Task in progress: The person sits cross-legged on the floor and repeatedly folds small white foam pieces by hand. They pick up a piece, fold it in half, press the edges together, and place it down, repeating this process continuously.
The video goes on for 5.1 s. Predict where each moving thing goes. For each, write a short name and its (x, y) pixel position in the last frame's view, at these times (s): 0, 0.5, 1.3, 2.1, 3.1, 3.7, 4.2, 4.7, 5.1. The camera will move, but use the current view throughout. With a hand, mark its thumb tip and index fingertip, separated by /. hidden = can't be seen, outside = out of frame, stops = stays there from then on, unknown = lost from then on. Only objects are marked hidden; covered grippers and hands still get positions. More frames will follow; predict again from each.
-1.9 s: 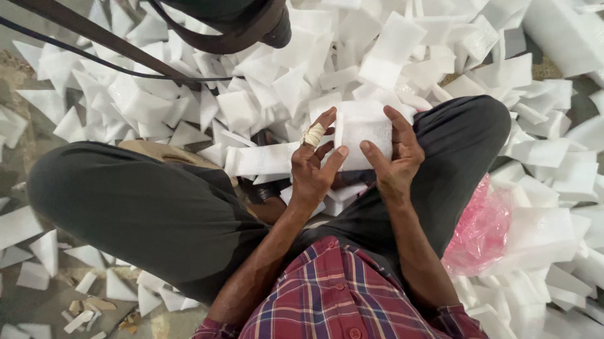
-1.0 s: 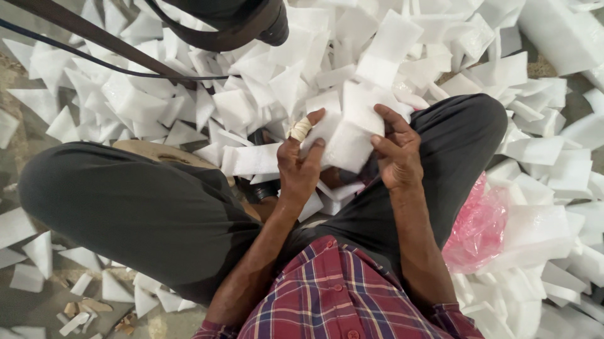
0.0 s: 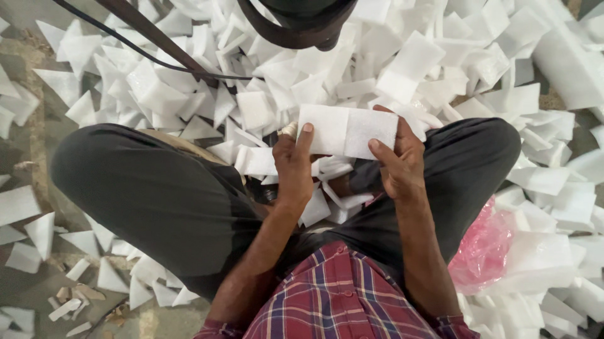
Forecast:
folded white foam strip: (346, 132) (328, 83) (343, 118) (402, 126) (347, 73) (424, 142) (402, 146) (410, 148) (410, 144)
triangular white foam piece: hidden hidden hidden hidden (298, 118) (339, 115) (373, 128) (377, 140) (378, 139)
left hand: (308, 125)/(314, 133) (279, 82)/(291, 80) (309, 108)/(306, 112) (357, 143)/(367, 131) (299, 122)/(287, 99) (327, 127)/(330, 101) (359, 147)/(368, 109) (373, 161)/(376, 112) (373, 160)/(378, 112)
right hand: (370, 142)/(377, 110) (359, 94)/(362, 52) (346, 127)/(346, 98) (412, 148)/(419, 128) (353, 85)/(345, 75) (420, 152)/(448, 130) (389, 157)/(441, 120) (414, 152)/(436, 124) (411, 150)/(437, 123)

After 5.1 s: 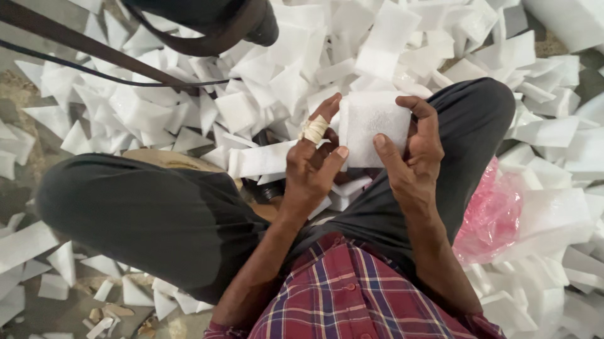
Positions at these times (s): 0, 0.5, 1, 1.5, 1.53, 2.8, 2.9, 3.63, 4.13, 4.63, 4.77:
folded white foam strip: (377, 129) (361, 136) (331, 144) (311, 143) (312, 142) (308, 107) (316, 117) (337, 143) (343, 144) (348, 133) (355, 133)
triangular white foam piece: (343, 130) (328, 135) (302, 148) (282, 149) (282, 149) hidden hidden hidden (328, 142) (317, 129) (324, 126)
left hand: (344, 152)/(337, 102) (339, 158)/(322, 109) (285, 168)/(291, 119) (228, 176)/(268, 117) (228, 176)/(268, 116) (254, 117)/(280, 83) (274, 134)/(286, 97) (329, 152)/(323, 132) (336, 149)/(305, 116) outside outside
right hand: (379, 134)/(400, 101) (362, 141)/(382, 101) (333, 149)/(346, 110) (312, 144)/(320, 105) (313, 143)/(321, 103) (301, 110)/(307, 72) (310, 123)/(317, 89) (333, 145)/(336, 125) (357, 126)/(345, 114) (369, 120)/(349, 110) (379, 120)/(357, 108)

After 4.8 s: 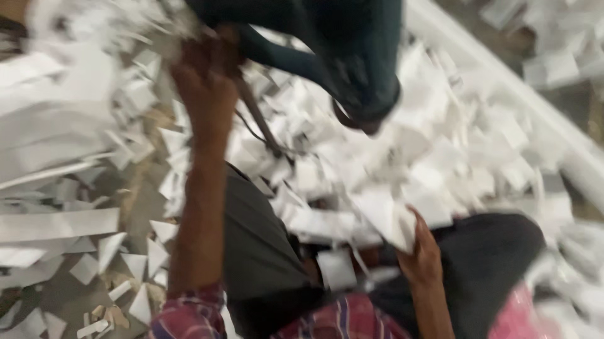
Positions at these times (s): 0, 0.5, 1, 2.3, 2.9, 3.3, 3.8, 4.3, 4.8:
folded white foam strip: (400, 226) (406, 229) (398, 228) (386, 243) (381, 240) (383, 218) (382, 156) (389, 227) (390, 239)
triangular white foam piece: (376, 211) (378, 212) (376, 201) (362, 230) (357, 233) (358, 212) (356, 159) (360, 181) (364, 202)
left hand: (221, 30)/(215, 38) (215, 17)/(209, 7) (225, 120)/(234, 102) (363, 242)/(362, 209) (339, 231)/(357, 212) (313, 211)/(355, 186) (338, 159)/(350, 160) (396, 252)/(365, 203) (382, 241)/(367, 214)
right hand: (425, 222)/(407, 207) (422, 228)/(420, 232) (423, 234)/(419, 223) (389, 239)/(399, 222) (381, 233)/(389, 217) (383, 209)/(388, 193) (380, 146)/(388, 129) (386, 220)/(393, 208) (386, 232)/(392, 220)

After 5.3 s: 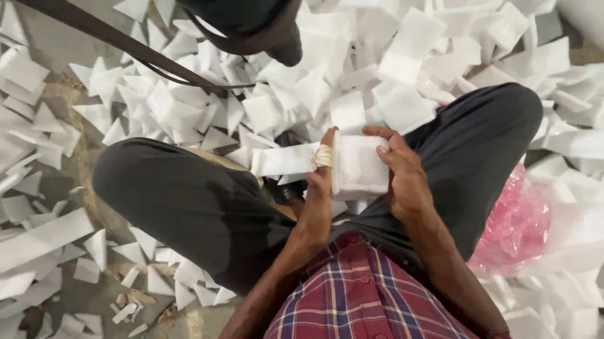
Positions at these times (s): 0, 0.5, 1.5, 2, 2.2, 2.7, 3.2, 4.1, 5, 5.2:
folded white foam strip: (362, 166) (359, 175) (348, 182) (352, 187) (353, 176) (340, 116) (339, 119) (315, 79) (381, 221) (374, 213)
triangular white foam piece: (336, 164) (329, 176) (324, 176) (322, 177) (321, 177) (304, 125) (308, 131) (278, 90) (353, 210) (344, 208)
left hand: (307, 178)/(329, 139) (298, 187)/(324, 138) (320, 181)/(328, 165) (320, 168)/(315, 157) (314, 153)/(312, 147) (283, 91)/(288, 86) (294, 94)/(299, 99) (239, 106)/(277, 68) (359, 226)/(360, 187) (352, 220)/(350, 184)
right hand: (380, 149)/(366, 133) (381, 161)/(372, 134) (370, 187)/(358, 178) (358, 166)/(363, 148) (354, 151)/(353, 140) (335, 88)/(332, 80) (336, 95)/(334, 86) (338, 24)/(338, 65) (414, 196)/(387, 191) (414, 192)/(385, 186)

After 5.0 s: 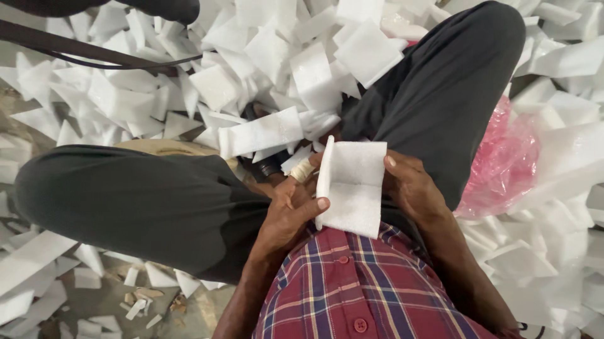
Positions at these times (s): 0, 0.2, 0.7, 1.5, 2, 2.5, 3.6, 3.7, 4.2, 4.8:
folded white foam strip: (356, 187) (347, 181) (346, 147) (369, 103) (366, 100) (372, 100) (334, 124) (322, 133) (310, 144) (288, 130)
triangular white foam piece: (325, 181) (315, 180) (322, 153) (349, 106) (346, 101) (352, 101) (307, 126) (296, 135) (281, 149) (258, 145)
left hand: (329, 201)/(328, 156) (322, 194)/(318, 153) (308, 172)/(282, 137) unknown
right hand: (389, 155)/(361, 152) (387, 151)/(357, 148) (362, 145)/(358, 124) (374, 112)/(365, 89) (374, 108)/(365, 86) (380, 109)/(370, 86) (347, 130)/(348, 102) (337, 137)/(336, 112) (333, 136)/(324, 128) (320, 124)/(303, 106)

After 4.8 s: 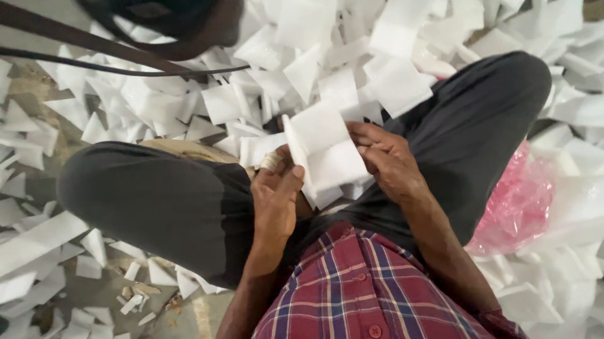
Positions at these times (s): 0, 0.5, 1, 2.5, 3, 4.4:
folded white foam strip: (327, 148) (262, 84) (355, 155) (368, 155) (324, 101) hidden
triangular white foam piece: (297, 158) (229, 104) (324, 152) (349, 138) (300, 93) hidden
left hand: (300, 168)/(294, 146) (244, 123)/(228, 97) (319, 157)/(322, 130) (339, 157)/(339, 139) (318, 141)/(297, 98) (302, 161)/(295, 147)
right hand: (358, 146)/(343, 127) (320, 85)/(290, 55) (396, 152)/(381, 130) (394, 159)/(394, 139) (339, 72)/(358, 74) outside

